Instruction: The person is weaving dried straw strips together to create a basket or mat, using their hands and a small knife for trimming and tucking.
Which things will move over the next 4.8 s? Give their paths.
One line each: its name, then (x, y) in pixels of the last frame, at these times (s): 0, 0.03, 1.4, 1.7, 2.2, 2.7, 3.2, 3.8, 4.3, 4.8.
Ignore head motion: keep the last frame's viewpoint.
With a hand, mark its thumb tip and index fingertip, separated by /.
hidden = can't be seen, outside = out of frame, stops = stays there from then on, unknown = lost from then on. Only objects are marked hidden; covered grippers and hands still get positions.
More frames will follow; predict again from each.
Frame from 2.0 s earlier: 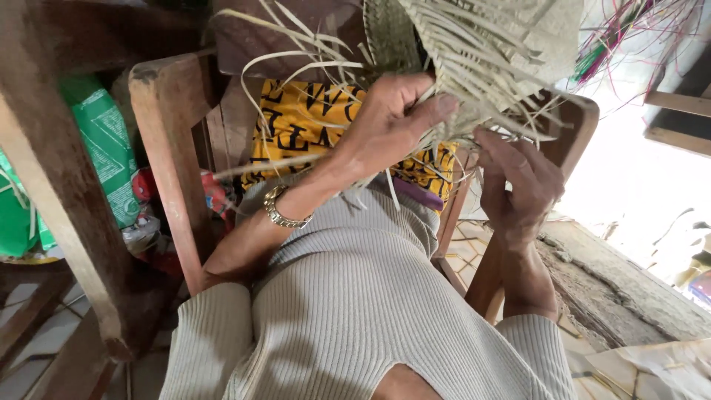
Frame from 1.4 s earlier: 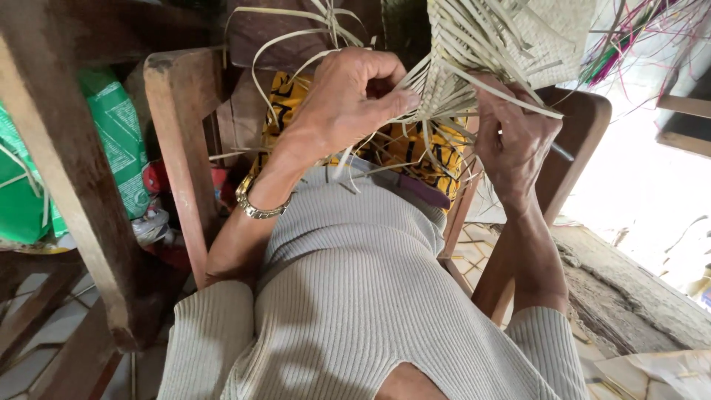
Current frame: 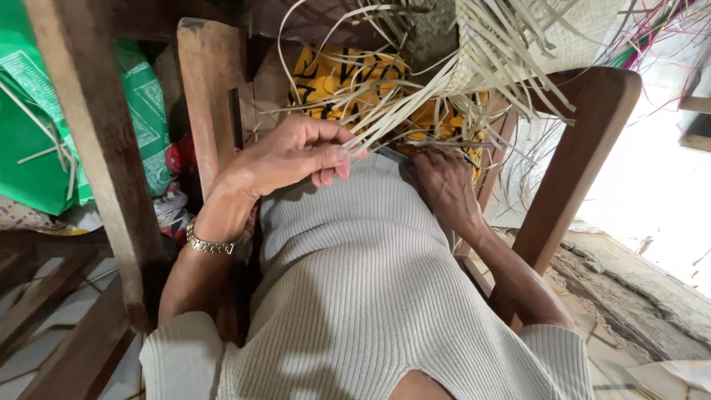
woven straw basket: (505, 36) (504, 35) (506, 45) (501, 49) (510, 52) (513, 44) (491, 20) (501, 51) (501, 51) (505, 38)
purple-handled knife: (400, 159) (398, 159) (330, 191) (333, 197) (350, 182) (358, 196) (352, 189) (344, 158) (376, 171) (376, 171)
thin metal weaving tool: (455, 143) (455, 143) (455, 143) (455, 143) (455, 143) (455, 143) (455, 143) (455, 143) (461, 144) (491, 156)
bunch of straw offcuts: hidden hidden hidden hidden hidden (267, 164) outside hidden hidden hidden
left hand: (351, 154)/(360, 161) (348, 157)/(357, 162) (320, 172)/(322, 193) (321, 177)/(316, 195) (333, 175)/(337, 167) (265, 158)/(268, 168) outside (46, 154)/(54, 152) (192, 117)/(188, 88) (456, 83)/(449, 55)
right hand: (410, 167)/(413, 157) (413, 169)/(414, 160) (332, 168)/(323, 165) (335, 162)/(323, 161) (356, 165)/(347, 182) (349, 188)/(326, 173) (328, 182)/(308, 160) (337, 186)/(331, 179) (425, 147)/(426, 152) (450, 181)/(449, 181)

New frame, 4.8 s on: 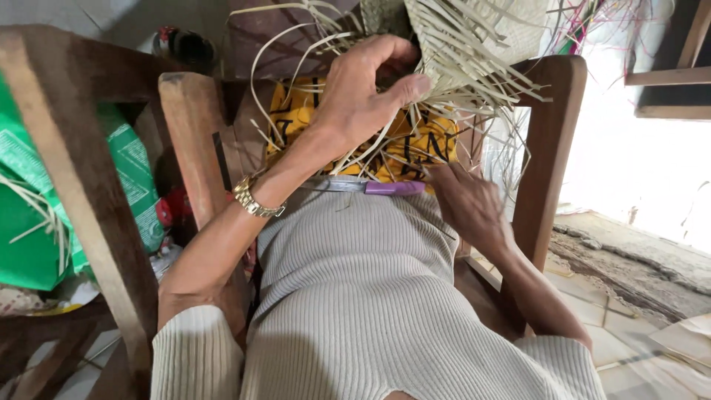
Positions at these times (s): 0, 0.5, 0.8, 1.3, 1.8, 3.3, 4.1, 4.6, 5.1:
woven straw basket: (461, 39) (471, 29) (465, 27) (463, 21) (459, 23) (456, 29) stops
thin metal weaving tool: (471, 149) (515, 145) (503, 126) (499, 109) (492, 105) (477, 88) (471, 86) (463, 85) (463, 80)
left hand: (428, 80)/(415, 59) (347, 15)/outside (415, 41)/(414, 56) (429, 38)/(416, 57) (420, 41)/(403, 60) (398, 44)/(407, 32) (407, 58)/(400, 59) (408, 52)/(403, 59) (403, 46)/(401, 56)
right hand: (439, 178)/(439, 178) (496, 131)/(482, 107) (494, 107)/(469, 81) (487, 100)/(464, 66) (460, 88)/(447, 68) (459, 82)/(439, 68) (442, 76)/(433, 68) (440, 73)/(433, 70) (439, 70)/(435, 65)

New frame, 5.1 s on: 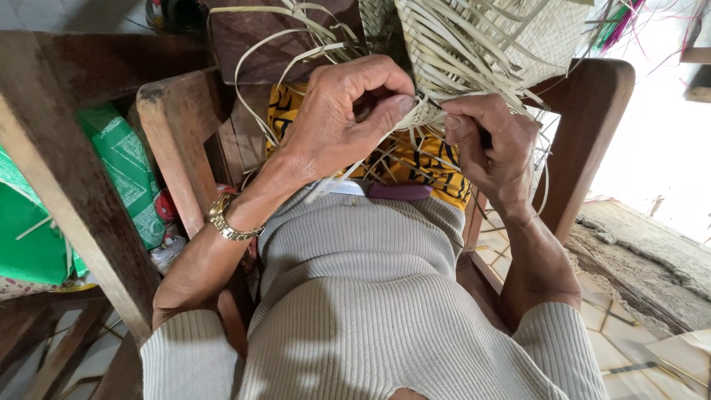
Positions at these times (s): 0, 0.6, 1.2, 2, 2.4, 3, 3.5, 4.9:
thin metal weaving tool: (480, 133) (480, 134) (482, 140) (487, 147) (492, 155) (502, 156) (499, 159) hidden
left hand: (411, 96)/(407, 107) (411, 93)/(408, 105) (415, 97)/(411, 107) (427, 106)/(412, 108) (437, 114)/(413, 111) (441, 118)/(424, 126) (454, 124)/(396, 115) (430, 83)/(396, 101)
right hand: (454, 112)/(449, 107) (452, 115)/(449, 107) (449, 121)/(444, 116) (467, 123)/(445, 116) (455, 129)/(447, 119) (485, 138)/(456, 118) (485, 142)/(452, 117) (606, 226)/(597, 232)

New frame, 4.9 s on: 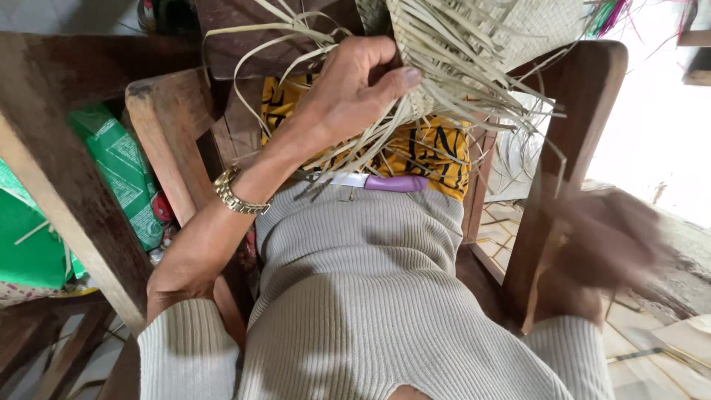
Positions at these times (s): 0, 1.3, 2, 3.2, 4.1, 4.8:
woven straw basket: (467, 44) (461, 35) (465, 36) (459, 31) (459, 24) outside
thin metal weaving tool: hidden (490, 139) (501, 147) (496, 124) (485, 107) (479, 97)
left hand: (419, 73)/(386, 92) (412, 72)/(388, 94) (415, 79)/(399, 95) (416, 75)/(397, 93) (393, 71)/(397, 69) (402, 111)/(404, 112)
right hand: (602, 211)/(594, 217) (458, 103)/(432, 90) (458, 99)/(432, 88) (465, 99)/(431, 85) (444, 74)/(444, 77) (445, 74)/(439, 72)

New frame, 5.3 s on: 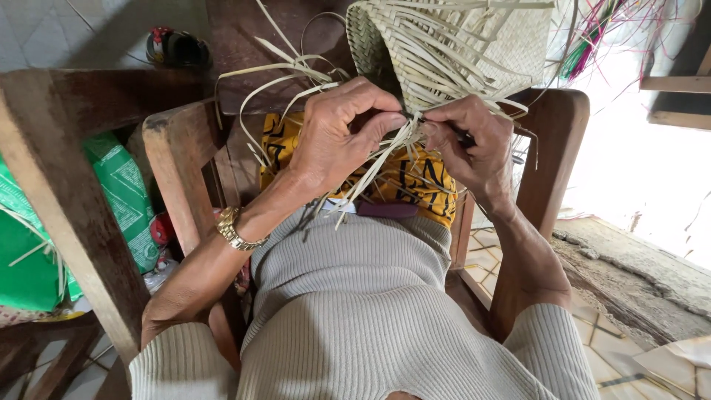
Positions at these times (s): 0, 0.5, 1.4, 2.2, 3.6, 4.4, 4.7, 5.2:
woven straw basket: (450, 56) (447, 59) (447, 68) (447, 73) (447, 67) (448, 59) stops
thin metal weaving tool: (467, 138) (464, 141) (472, 159) (479, 169) (535, 188) (530, 207) (515, 196) (487, 175)
left hand: (406, 116)/(402, 113) (411, 118)/(407, 107) (418, 143)/(403, 145) (411, 141)/(387, 148) (416, 144)/(409, 131) (404, 104)/(390, 116) (402, 99)/(395, 109) (404, 110)/(400, 112)
right hand: (428, 123)/(430, 117) (424, 125)/(425, 120) (423, 136)/(424, 133) (466, 151)/(426, 137) (516, 162)/(480, 138) (514, 179)/(486, 164) (597, 244)/(592, 251) (468, 143)/(433, 128)

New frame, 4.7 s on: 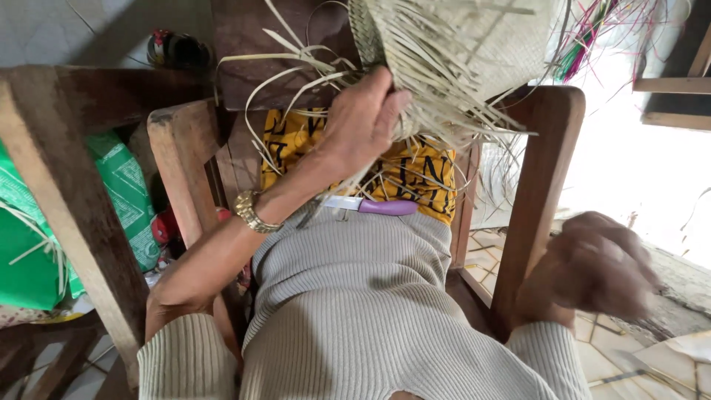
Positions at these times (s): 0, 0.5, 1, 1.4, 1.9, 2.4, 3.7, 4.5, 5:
woven straw basket: (450, 61) (449, 55) (450, 60) (446, 61) (446, 59) (453, 9) outside outside outside
thin metal weaving tool: (514, 189) (487, 167) (479, 167) (464, 158) (468, 151) (467, 115) (467, 69) (460, 61) (460, 63)
left hand: (403, 94)/(395, 104) (406, 103)/(401, 105) (405, 107)/(395, 108) (402, 112)/(395, 98) (405, 111)/(398, 104) (400, 68)/(391, 56) (389, 31)/(385, 19) (361, 18)/(365, 25) (396, 25)/(405, 24)
right hand: (595, 232)/(590, 238) (467, 137)/(433, 121) (431, 130)/(425, 113) (449, 137)/(419, 115) (448, 131)/(415, 115) (426, 86)/(400, 77) (421, 52)/(410, 36) (416, 44)/(404, 33) (418, 47)/(406, 36)

